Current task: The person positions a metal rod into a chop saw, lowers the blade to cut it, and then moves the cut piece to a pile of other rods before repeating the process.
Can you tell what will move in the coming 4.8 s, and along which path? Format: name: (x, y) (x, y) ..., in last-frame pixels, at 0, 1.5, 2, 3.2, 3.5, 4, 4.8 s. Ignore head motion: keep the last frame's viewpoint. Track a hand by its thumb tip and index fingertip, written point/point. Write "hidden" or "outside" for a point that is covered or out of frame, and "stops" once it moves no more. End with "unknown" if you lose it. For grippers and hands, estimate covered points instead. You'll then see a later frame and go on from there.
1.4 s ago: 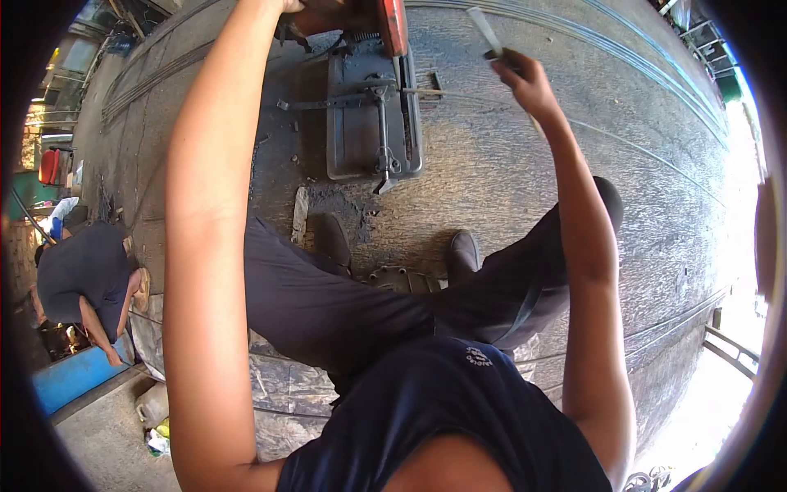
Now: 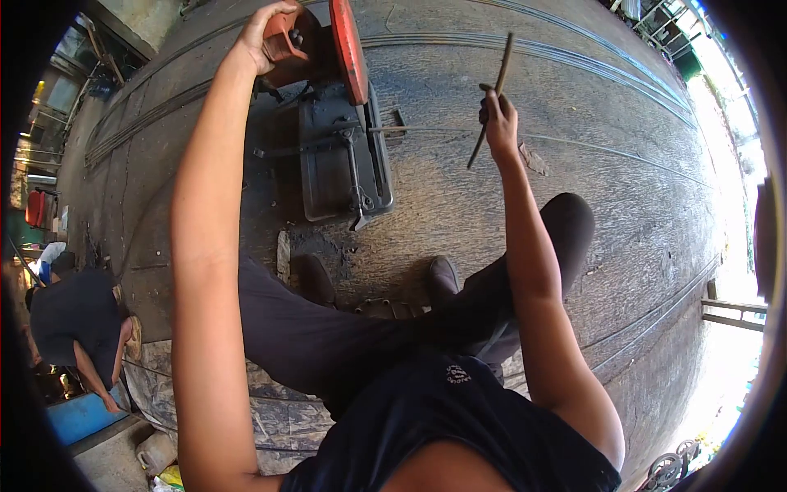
short metal rod: (494, 102) (414, 154) (409, 155) (406, 155) (415, 172) (407, 158) (409, 155)
right hand: (491, 91)/(478, 86) (404, 149)/(408, 149) (402, 151)/(402, 151) (397, 150)/(397, 157) (396, 150)/(392, 165) (397, 151)/(402, 158) (404, 155)/(402, 151)

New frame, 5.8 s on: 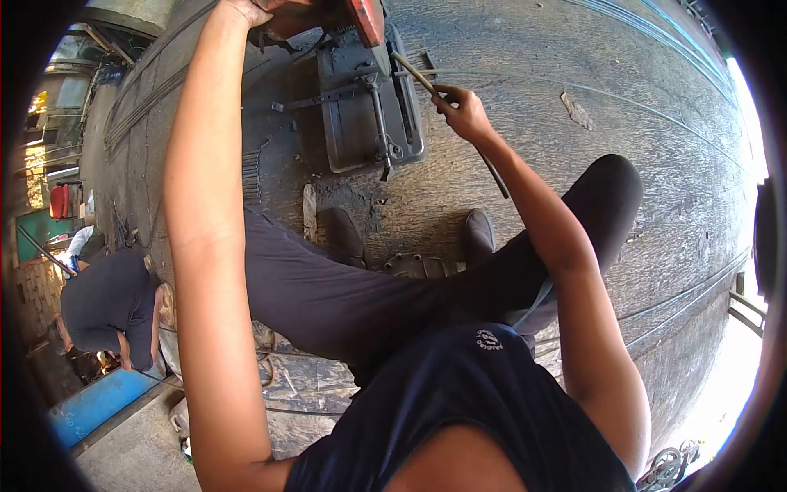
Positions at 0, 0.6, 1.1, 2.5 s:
short metal rod: (456, 114) (438, 104) (436, 104) (439, 124)

